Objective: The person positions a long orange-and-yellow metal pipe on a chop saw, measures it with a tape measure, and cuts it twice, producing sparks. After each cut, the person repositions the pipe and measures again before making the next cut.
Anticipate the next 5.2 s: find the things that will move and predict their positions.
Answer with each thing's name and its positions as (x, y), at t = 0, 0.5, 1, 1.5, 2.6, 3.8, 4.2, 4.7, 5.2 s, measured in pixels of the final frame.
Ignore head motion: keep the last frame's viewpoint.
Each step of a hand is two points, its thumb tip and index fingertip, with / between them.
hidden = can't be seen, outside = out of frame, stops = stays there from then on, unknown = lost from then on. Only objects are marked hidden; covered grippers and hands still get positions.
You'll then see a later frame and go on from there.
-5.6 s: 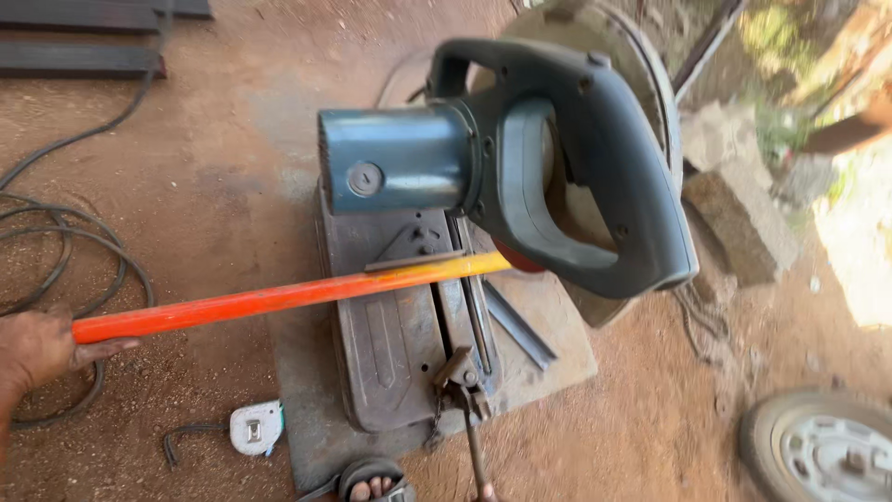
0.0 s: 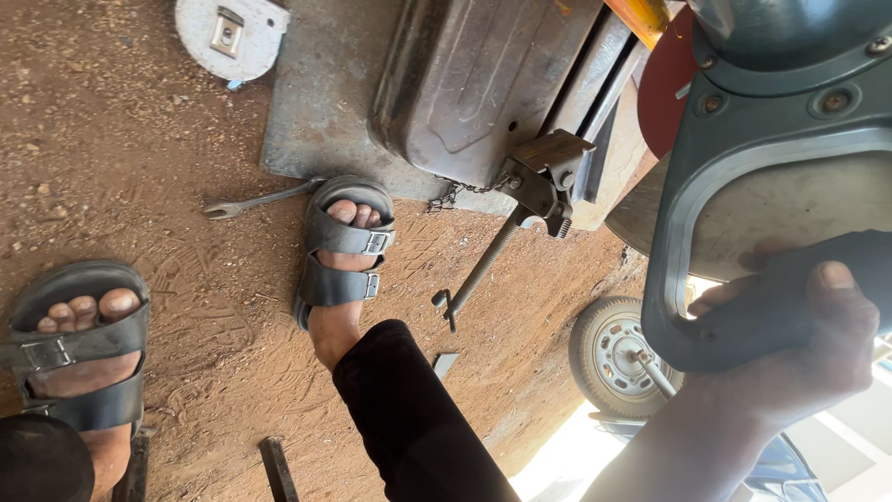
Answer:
blue chop saw: (767, 153) (760, 139) (788, 27) (769, 2) (739, 29) (729, 26) (734, 17) (729, 14) (723, 12)
right hand: (828, 290)/(789, 258) (758, 256)/(729, 247) (729, 224)/(710, 209) (696, 200)/(668, 195) (660, 205)/(643, 205) (645, 196)/(630, 200) (644, 198)/(629, 199) (633, 197)/(618, 201) (628, 197)/(613, 200)

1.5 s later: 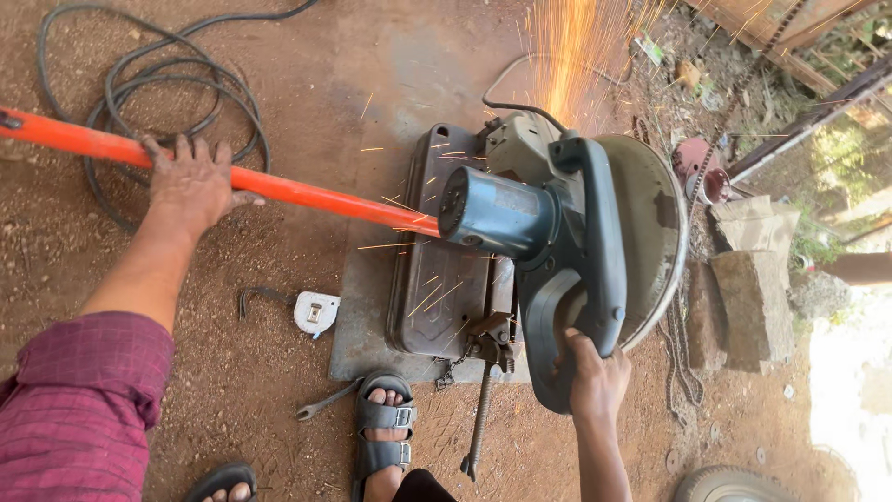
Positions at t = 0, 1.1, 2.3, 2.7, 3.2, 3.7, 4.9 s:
long orange-and-yellow metal pipe: (237, 179) (318, 203) (275, 189) stops
blue chop saw: (551, 234) (539, 249) (539, 248) (537, 244) (537, 244) (534, 244) (532, 249)
left hand: (271, 201)/(226, 134) (279, 198)/(210, 164) (259, 203)/(205, 157) stops
right hand: (577, 330)/(571, 334) (551, 339)/(556, 344) (545, 337)/(550, 344) (544, 338)/(548, 344) (541, 340)/(543, 347) (538, 341)/(541, 348) (533, 345)/(536, 349)

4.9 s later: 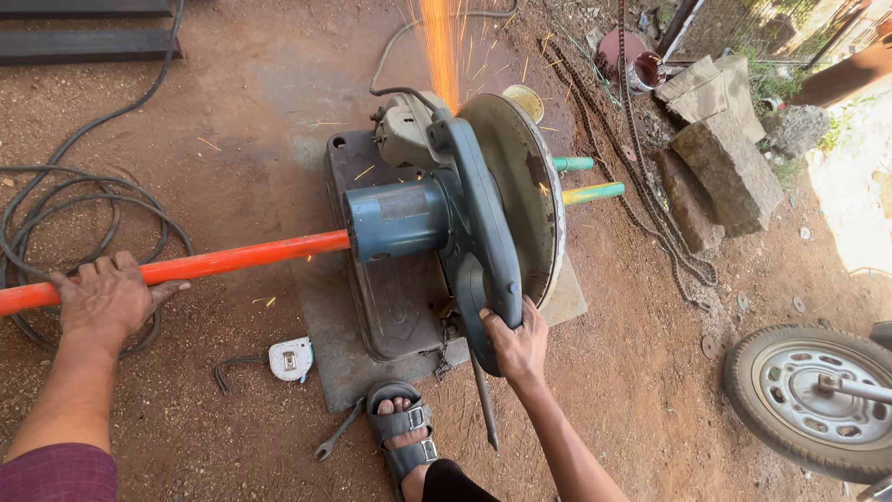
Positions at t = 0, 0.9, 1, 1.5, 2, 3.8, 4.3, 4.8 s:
long orange-and-yellow metal pipe: (209, 264) (210, 262) (211, 261) (213, 261) (278, 257) (140, 298) (282, 277) (335, 261)
blue chop saw: (454, 223) (454, 224) (454, 225) (453, 228) (479, 137) hidden (497, 108) (487, 125)
left hand: (194, 283)/(126, 259) (196, 282)/(126, 258) (195, 281)/(126, 257) (195, 283)/(127, 258) (186, 295)/(122, 286) (132, 314)/(113, 297) (214, 312)/(191, 290) (320, 375)/(302, 327)
right hand: (486, 312)/(495, 313) (487, 314)/(496, 313) (487, 315)/(496, 314) (475, 313)/(499, 299) (538, 116)/(567, 119) unknown

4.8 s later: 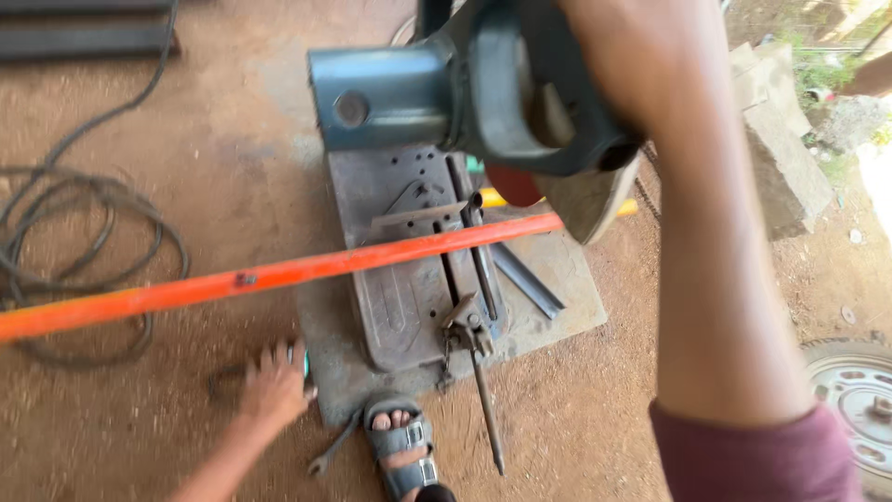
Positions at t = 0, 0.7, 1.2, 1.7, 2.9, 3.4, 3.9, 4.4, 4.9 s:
blue chop saw: (481, 119) (541, 175) stops
white-and-green tape measure: (298, 367) (309, 436) (389, 427) (352, 420) (350, 303) (307, 281) (280, 274) stops
small marking tool: hidden hidden hidden (518, 367) hidden hidden (488, 255) (474, 242) (458, 241)
left hand: (314, 386)/(297, 334) (339, 430)/(313, 387) (367, 385)/(400, 404) (329, 384)/(366, 386) (352, 304)/(340, 291) (310, 284)/(301, 276) (281, 279)/(277, 271) (287, 275)/(284, 267) (289, 279)/(281, 270)
right hand: (604, 18)/(608, 9) (450, 417)/(442, 405) (423, 415)/(416, 401) (510, 373)/(502, 370) (566, 230)/(556, 241) (540, 217)/(545, 222) (468, 245)/(470, 238) (449, 236)/(451, 230) (445, 235)/(448, 232)

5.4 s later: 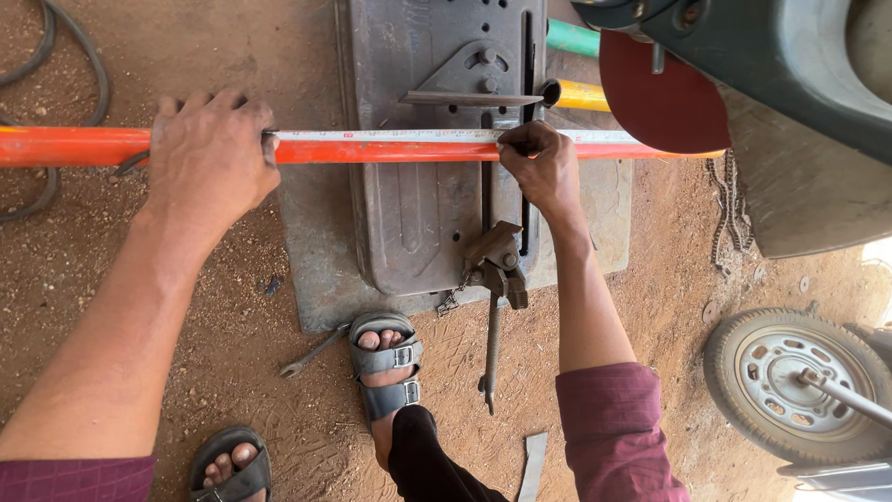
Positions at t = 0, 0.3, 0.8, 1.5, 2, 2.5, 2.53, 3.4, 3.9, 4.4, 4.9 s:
right hand: (498, 138)/(497, 132) (499, 134)/(497, 129) (501, 129)/(504, 126) (497, 138)/(497, 130) (498, 140)/(496, 133) (497, 145)/(495, 138) (497, 144)/(495, 137) (492, 134)/(492, 126) (492, 139)/(490, 133) (490, 147)/(491, 139) (541, 218)/(542, 216)

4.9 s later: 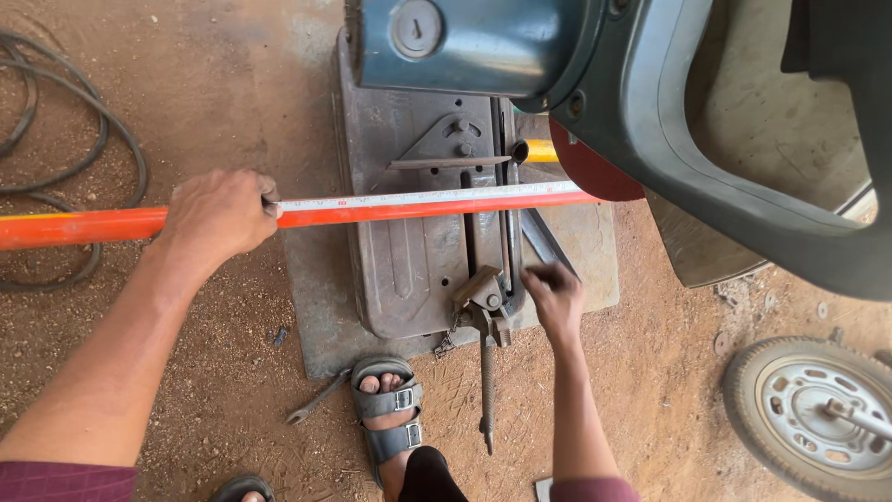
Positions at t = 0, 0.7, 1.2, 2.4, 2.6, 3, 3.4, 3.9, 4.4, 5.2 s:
long orange-and-yellow metal pipe: (321, 216) (321, 216) (321, 216) (343, 185) (339, 186) (300, 186) (279, 186) (294, 187) (325, 188) (299, 185)
white-and-green tape measure: (268, 206) (261, 271) hidden (257, 345) stops
left hand: (266, 208)/(271, 204) (283, 285)/(276, 262) (320, 335)/(323, 259) (114, 196)/(78, 158) (102, 203)/(67, 167) (97, 208)/(65, 174) (95, 204)/(65, 174) (90, 204)/(54, 172) (84, 207)/(45, 173) (89, 201)/(39, 172)
right hand: (522, 260)/(524, 259) (528, 338)/(521, 332) (492, 381)/(478, 380) (469, 385)/(462, 397) (469, 387)/(461, 399) (477, 383)/(456, 399) (498, 369)/(458, 396) (494, 366)/(454, 391) (502, 360)/(461, 381) outside

